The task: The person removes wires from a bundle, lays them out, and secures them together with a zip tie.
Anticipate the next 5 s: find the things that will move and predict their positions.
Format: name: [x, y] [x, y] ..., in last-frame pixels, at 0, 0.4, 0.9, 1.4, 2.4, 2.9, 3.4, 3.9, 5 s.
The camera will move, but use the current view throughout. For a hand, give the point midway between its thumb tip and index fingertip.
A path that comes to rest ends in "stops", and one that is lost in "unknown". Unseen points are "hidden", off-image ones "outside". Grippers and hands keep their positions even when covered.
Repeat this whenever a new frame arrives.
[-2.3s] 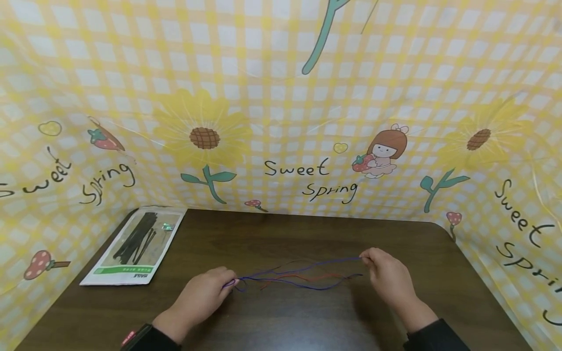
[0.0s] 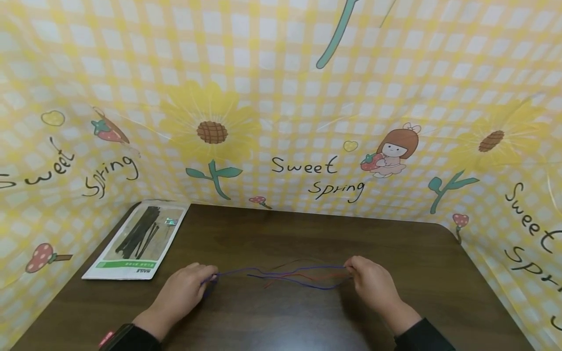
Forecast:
tangled bundle of blue and red wires: [209, 280] [210, 290] [209, 293] [219, 305] stops
thin blue wire: [281, 273] [280, 274] [281, 274] [279, 273] [273, 268] [274, 265] [292, 264] [305, 264] [309, 269]
left hand: [208, 277] [207, 277] [212, 274] [208, 274] [197, 271] [194, 264] [209, 262] [225, 264] [228, 266]
right hand: [337, 269] [336, 269] [337, 269] [336, 268] [333, 264] [335, 264] [352, 264] [371, 265] [373, 271]

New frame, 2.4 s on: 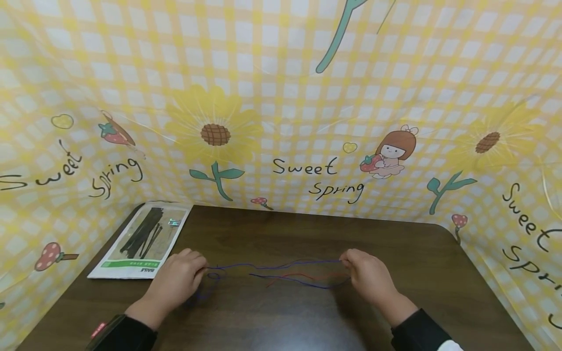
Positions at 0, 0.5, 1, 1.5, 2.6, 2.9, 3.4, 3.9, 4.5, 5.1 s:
thin blue wire: [275, 267] [276, 265] [296, 264] [311, 262] [314, 267] [314, 266] [316, 266] [314, 269] [314, 272] [306, 274]
left hand: [200, 269] [198, 263] [212, 261] [227, 264] [230, 265] [233, 265] [236, 265] [236, 268] [242, 269] [232, 262]
right hand: [333, 263] [335, 263] [352, 263] [371, 264] [373, 270] [371, 268] [371, 268] [366, 274] [365, 279] [363, 270]

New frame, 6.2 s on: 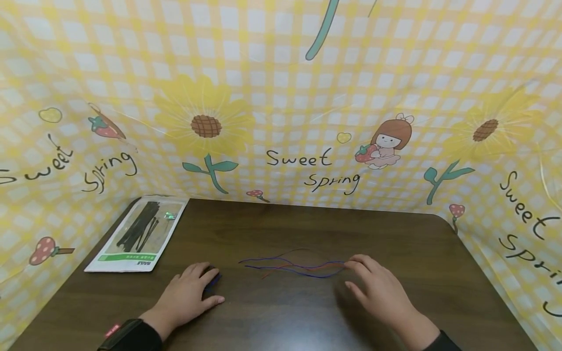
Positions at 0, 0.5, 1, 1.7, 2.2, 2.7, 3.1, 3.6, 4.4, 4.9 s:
tangled bundle of blue and red wires: [212, 282] [213, 282] [211, 282] [242, 284] [273, 286] [278, 284] [277, 285] [272, 304] [256, 274] [247, 272]
thin blue wire: hidden hidden hidden hidden hidden [285, 275] [292, 272] [297, 271] [294, 265] [292, 265]
left hand: [215, 282] [210, 281] [204, 281] [237, 279] [265, 284] [268, 281] [271, 284] [269, 285] [248, 276] [242, 267]
right hand: [336, 274] [335, 274] [333, 276] [288, 283] [270, 279] [280, 275] [293, 272] [307, 266] [321, 260] [325, 260]

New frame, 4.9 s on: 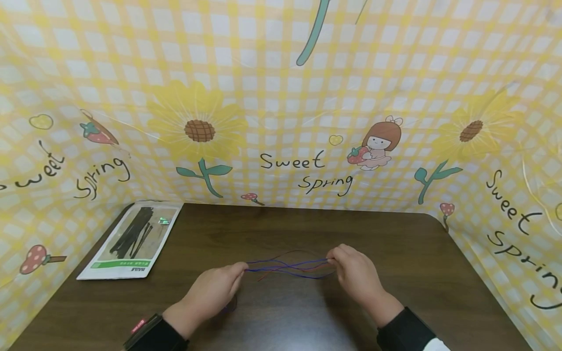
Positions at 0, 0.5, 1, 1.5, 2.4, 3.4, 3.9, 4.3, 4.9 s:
tangled bundle of blue and red wires: [241, 273] [222, 297] [214, 289] [205, 293] [191, 298] hidden hidden hidden hidden
thin blue wire: [287, 266] [285, 262] [277, 262] [268, 268] [256, 270] stops
left hand: [237, 270] [230, 269] [216, 272] [208, 274] [191, 276] [184, 273] [185, 279] stops
right hand: [320, 261] [322, 258] [320, 259] [312, 263] [304, 266] [302, 261] [306, 257] [306, 257] [311, 257]

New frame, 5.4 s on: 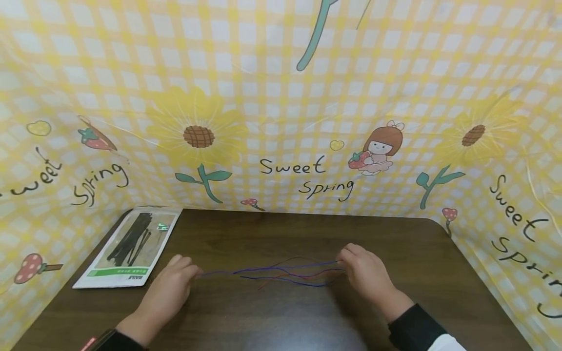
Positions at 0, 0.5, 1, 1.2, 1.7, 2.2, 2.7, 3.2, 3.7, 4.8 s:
thin blue wire: [270, 269] [292, 263] [299, 266] [301, 268] [302, 281] [300, 285] [295, 285] stops
left hand: [193, 274] [216, 263] [229, 265] [233, 268] [237, 268] [237, 266] [213, 252] [189, 276] [182, 296] [173, 293]
right hand: [329, 261] [348, 265] [352, 268] [352, 269] [351, 271] [351, 268] [343, 260] [322, 281] [320, 285] [320, 290]

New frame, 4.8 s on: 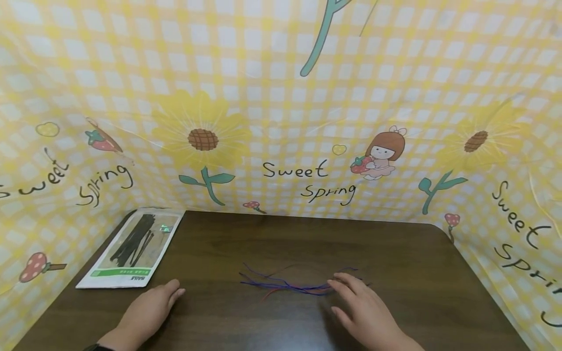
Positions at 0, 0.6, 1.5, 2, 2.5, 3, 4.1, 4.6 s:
tangled bundle of blue and red wires: hidden [241, 282] [281, 289] [284, 288] [280, 287] [269, 288] [259, 288] [247, 284]
thin blue wire: hidden hidden hidden [291, 283] [295, 287] [298, 288] [311, 280] [308, 273]
left hand: [175, 295] [233, 280] [276, 289] [273, 299] [269, 300] [260, 295] [251, 295] [239, 286]
right hand: [321, 293] [302, 283] [271, 290] [287, 284] [298, 284] [315, 283] [349, 265] [358, 265]

